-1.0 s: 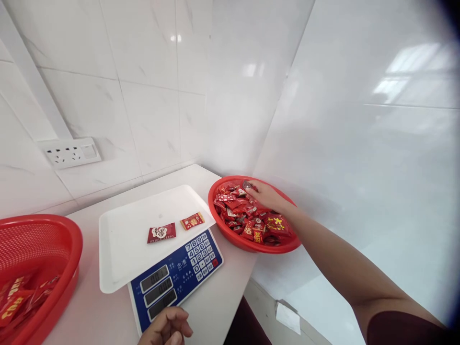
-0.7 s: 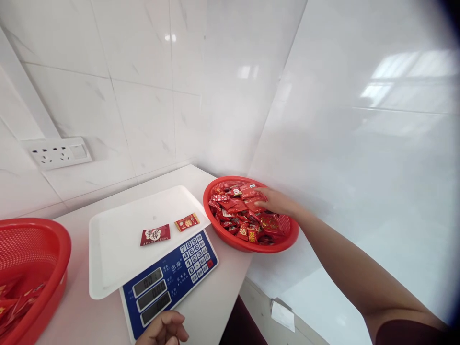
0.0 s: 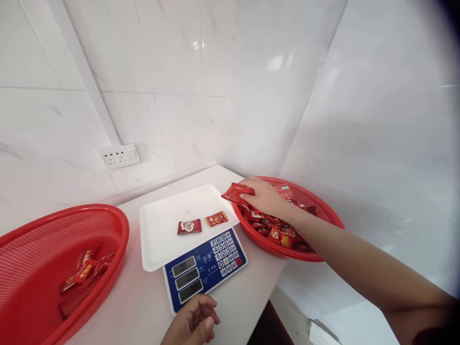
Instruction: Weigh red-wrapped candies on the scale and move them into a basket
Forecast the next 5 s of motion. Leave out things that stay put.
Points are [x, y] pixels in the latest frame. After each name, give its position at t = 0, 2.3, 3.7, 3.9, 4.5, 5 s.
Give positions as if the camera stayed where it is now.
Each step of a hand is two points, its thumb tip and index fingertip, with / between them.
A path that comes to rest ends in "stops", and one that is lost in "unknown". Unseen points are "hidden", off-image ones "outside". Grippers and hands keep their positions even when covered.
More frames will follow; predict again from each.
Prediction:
large red candy packet with gold print: [237, 193] [191, 211] stops
red candy with black and white print: hidden hidden [213, 315] [215, 316] [214, 329] [215, 318]
small red candy: hidden hidden hidden hidden [202, 322] [203, 224]
right hand: [244, 193]/[235, 186] [256, 223]/[254, 228] [201, 327]/[189, 310] [203, 334]/[193, 315] [212, 305]/[213, 316] [210, 221]/[210, 222]

